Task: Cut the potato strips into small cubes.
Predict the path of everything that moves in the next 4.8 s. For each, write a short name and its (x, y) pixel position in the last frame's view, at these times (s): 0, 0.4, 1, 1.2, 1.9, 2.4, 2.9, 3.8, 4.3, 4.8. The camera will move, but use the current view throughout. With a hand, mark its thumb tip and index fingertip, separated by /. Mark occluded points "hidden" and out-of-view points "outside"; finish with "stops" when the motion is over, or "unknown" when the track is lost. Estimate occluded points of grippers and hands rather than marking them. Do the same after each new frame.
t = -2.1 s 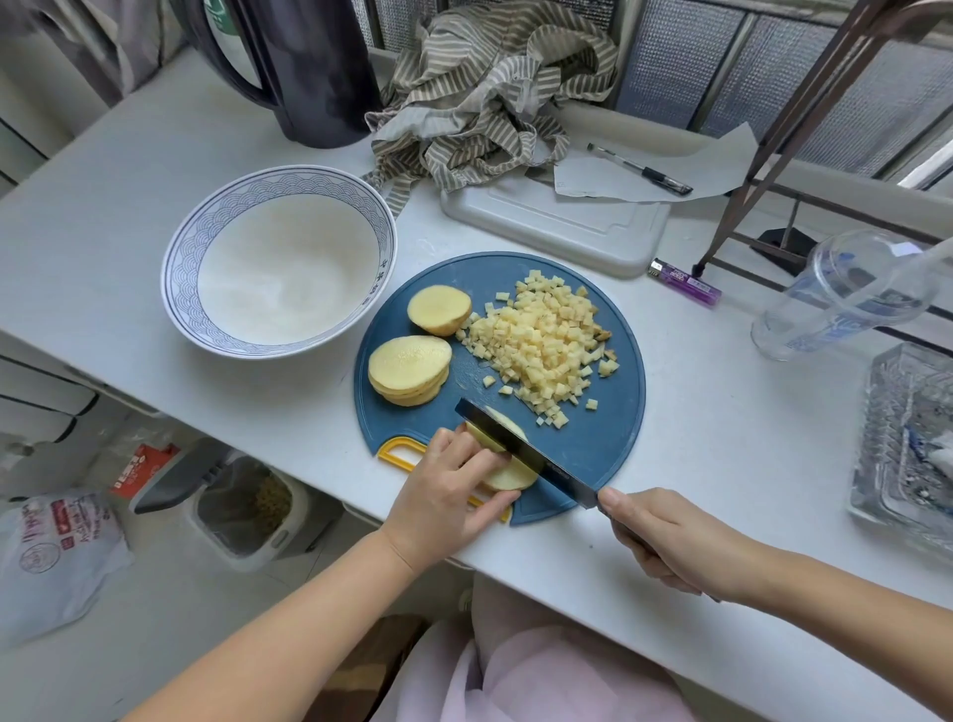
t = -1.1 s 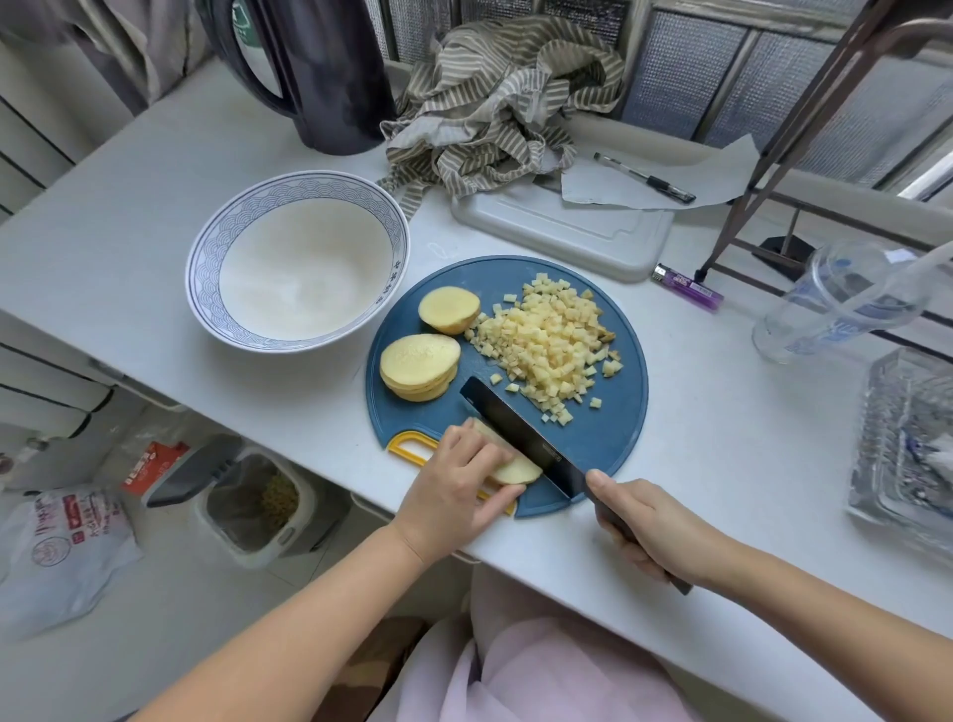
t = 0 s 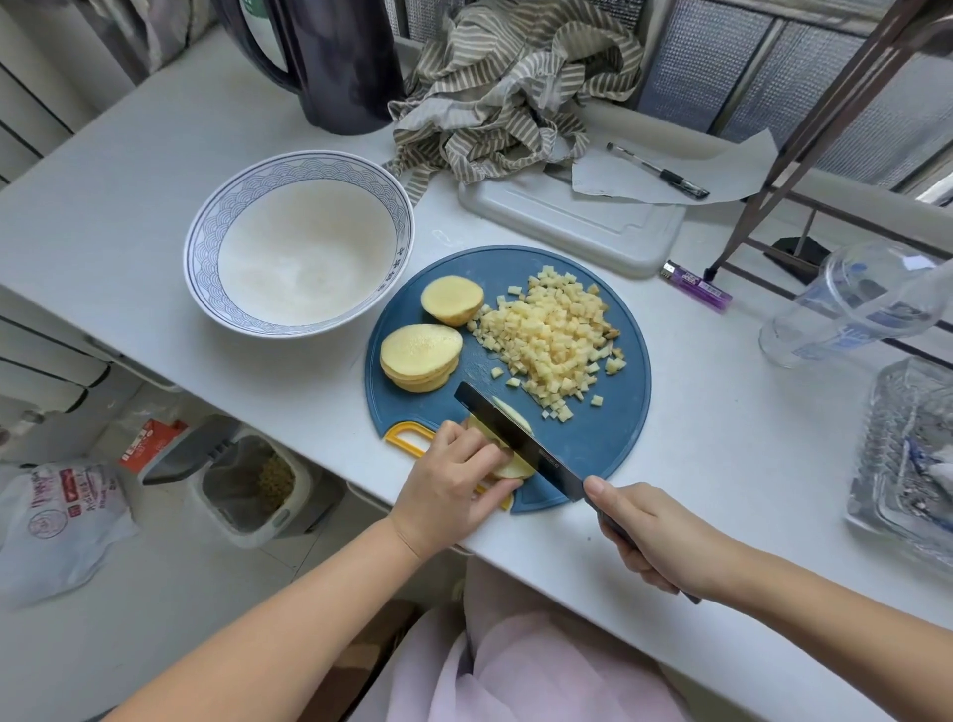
black kitchen knife: (566, 481) (551, 474) (555, 474) (560, 479) (563, 480) (542, 475) (543, 476) (549, 486) (538, 486) (561, 487)
right hand: (584, 476)/(634, 529) (568, 469)/(619, 530) (576, 473)/(617, 531) (578, 475)/(627, 533) (584, 478)/(628, 536) (561, 469)/(605, 529) (563, 474)/(605, 535) (571, 486)/(613, 549) (554, 496)/(595, 553) (579, 488)/(617, 557)

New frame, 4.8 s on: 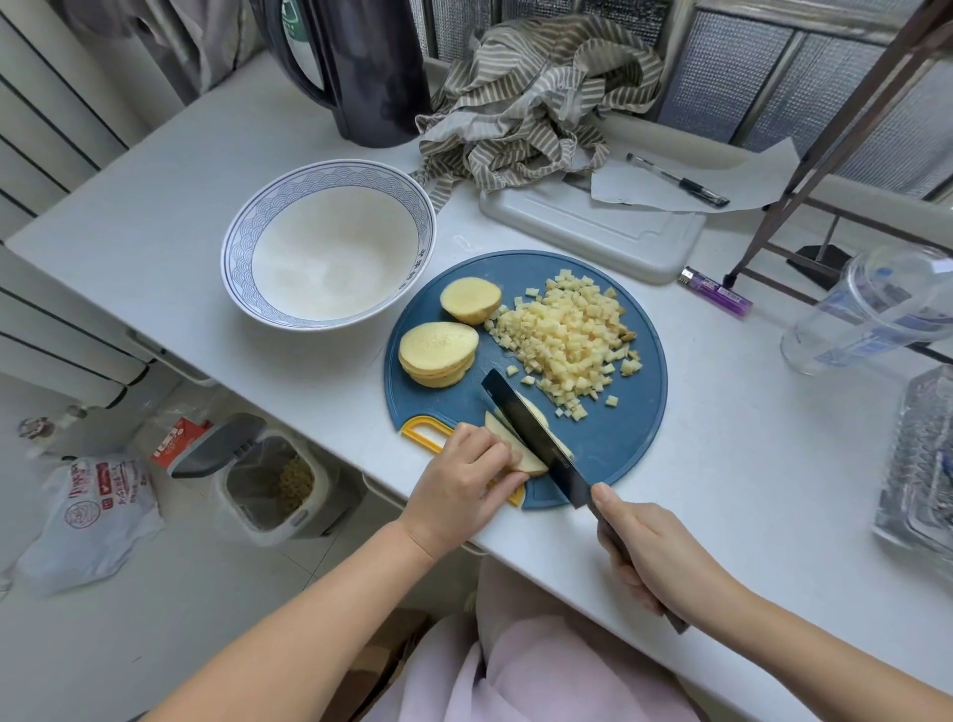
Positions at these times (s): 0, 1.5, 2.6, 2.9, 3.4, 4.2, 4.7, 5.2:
black kitchen knife: (572, 484) (581, 486) (557, 478) (547, 475) (570, 473) (570, 483) stops
left hand: (522, 466)/(509, 460) (522, 464)/(512, 463) (518, 463)/(505, 466) (519, 463)/(506, 466) (516, 462)/(504, 460) (514, 457)/(494, 467) (515, 457)/(492, 470) (514, 458)/(504, 461)
right hand: (590, 484)/(628, 556) (600, 485)/(653, 541) (571, 474)/(626, 535) (564, 471)/(610, 526) (587, 469)/(635, 535) (589, 477)/(641, 538) (573, 471)/(621, 531) (581, 478)/(622, 549)

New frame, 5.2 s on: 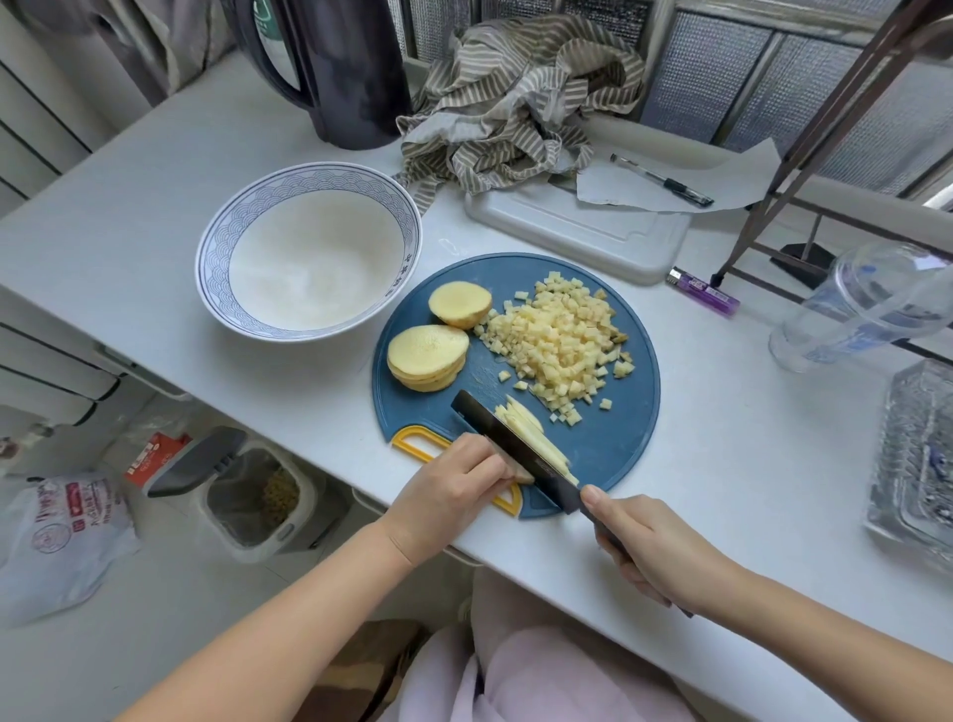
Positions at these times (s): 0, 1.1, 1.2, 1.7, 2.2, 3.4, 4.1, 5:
black kitchen knife: (561, 491) (578, 489) (577, 488) (565, 484) (563, 479) (570, 480) (627, 469) (716, 415)
bunch of potato slices and strips: (530, 439) (535, 436) (536, 437) (533, 436) (539, 435) (560, 446) (543, 455) (532, 448)
left hand: (510, 467)/(500, 470) (503, 461)/(501, 467) (502, 463)/(502, 467) (504, 461)/(507, 468) (511, 457)/(499, 467) (553, 456)/(549, 459) (569, 377)/(551, 426) (527, 489)/(548, 424)
right hand: (581, 486)/(624, 556) (597, 478)/(647, 536) (596, 479)/(647, 537) (580, 473)/(631, 535) (579, 466)/(619, 531) (574, 482)/(629, 521) (654, 474)/(723, 512) (738, 424)/(780, 488)

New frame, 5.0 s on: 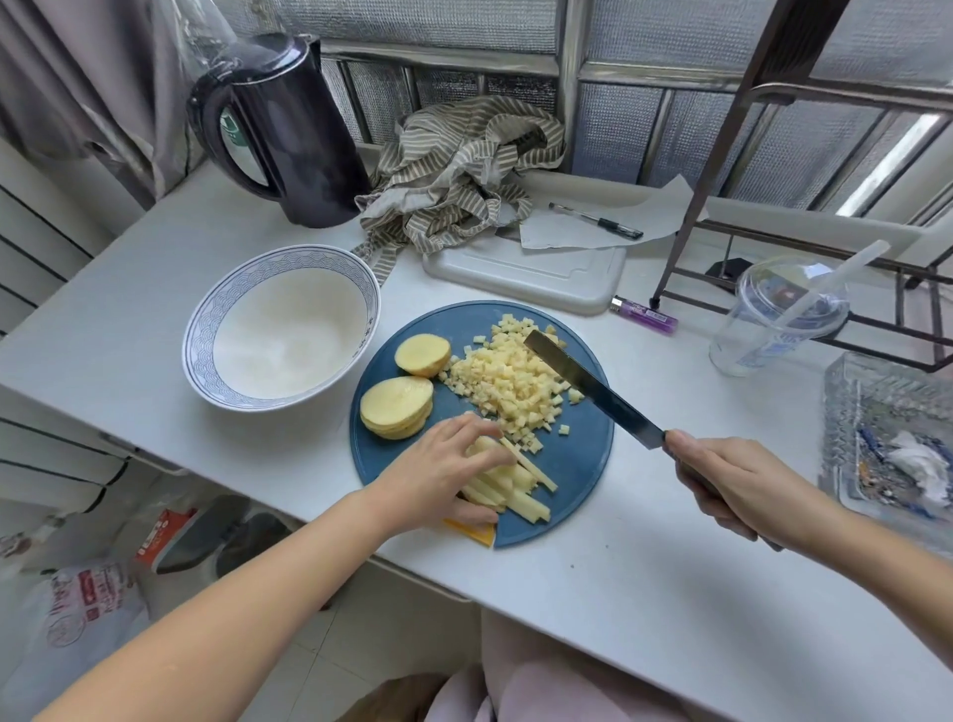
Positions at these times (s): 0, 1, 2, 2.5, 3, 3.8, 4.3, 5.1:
black kitchen knife: (645, 429) (616, 449) (601, 513) (593, 520) (605, 524) (562, 529) (593, 521) (604, 548)
left hand: (499, 519)/(510, 455) (502, 516)/(505, 439) (514, 502)/(502, 458) (519, 509)/(513, 455) (517, 491)/(508, 458) (521, 509)/(493, 449) (509, 508)/(501, 453) (517, 505)/(502, 452)
right hand: (663, 435)/(709, 488) (633, 453)/(678, 504) (617, 527)/(666, 578) (607, 538)/(654, 589) (621, 547)/(665, 592) (576, 552)/(607, 601) (610, 546)/(649, 590) (620, 570)/(668, 612)

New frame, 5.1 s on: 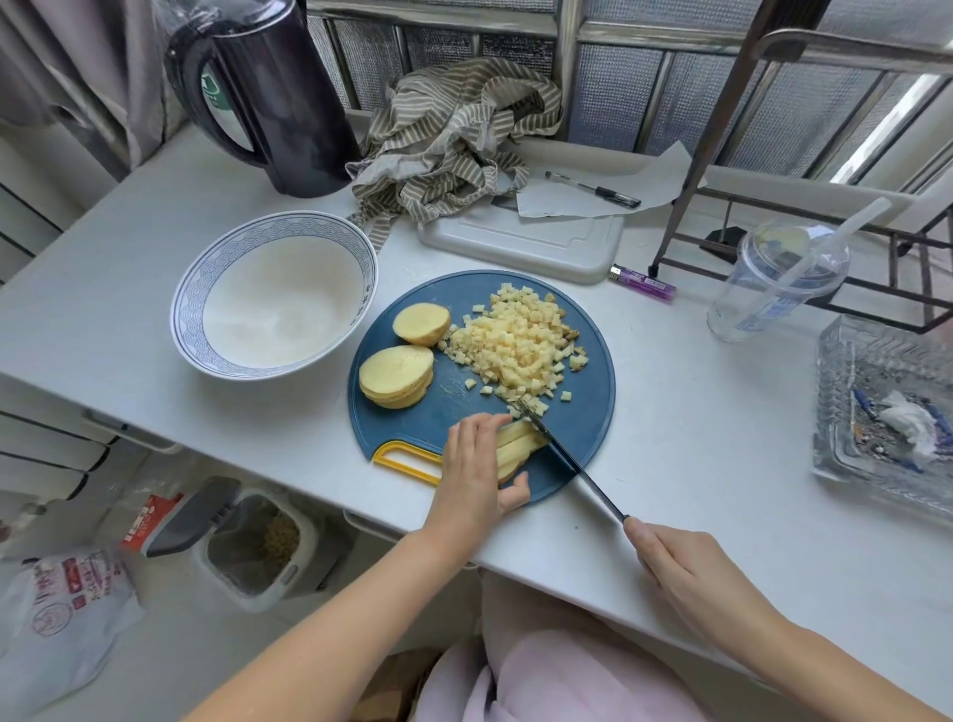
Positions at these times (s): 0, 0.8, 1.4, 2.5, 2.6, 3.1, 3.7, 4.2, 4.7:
black kitchen knife: (610, 506) (594, 454) (602, 413) (582, 439) (583, 438) (595, 428) (584, 441) (583, 430) (576, 445)
left hand: (521, 469)/(505, 418) (520, 469)/(507, 437) (529, 453)/(508, 427) (531, 451)/(497, 421) (531, 450)/(496, 419) (525, 449)/(503, 434) (525, 450)/(501, 439) (518, 448)/(496, 439) (517, 432)/(495, 439)
right hand: (628, 525)/(673, 566) (615, 455)/(665, 501) (619, 407)/(676, 436) (600, 444)/(655, 472) (599, 443)/(655, 471) (611, 422)/(661, 460) (601, 441)/(658, 473) (601, 431)/(656, 461) (591, 448)/(641, 484)

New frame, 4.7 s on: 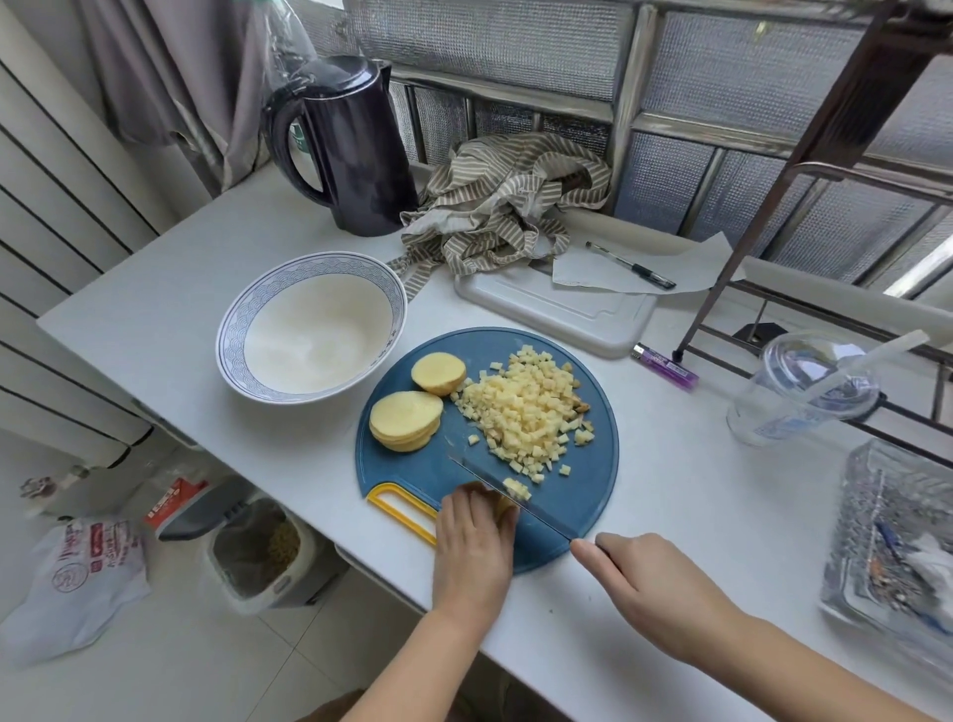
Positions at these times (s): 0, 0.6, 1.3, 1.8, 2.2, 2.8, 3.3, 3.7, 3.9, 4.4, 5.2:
black kitchen knife: (558, 529) (562, 521) (560, 525) (575, 528) (575, 535) (572, 540) (567, 542) (579, 532) (581, 529) (571, 551) (553, 552)
right hand: (571, 536)/(618, 584) (574, 525)/(630, 572) (576, 524)/(623, 569) (589, 527)/(635, 591) (592, 533)/(642, 590) (586, 535)/(642, 591) (583, 540)/(630, 597) (595, 528)/(642, 595) (595, 529)/(643, 589) (586, 546)/(638, 607) (567, 556)/(616, 612)

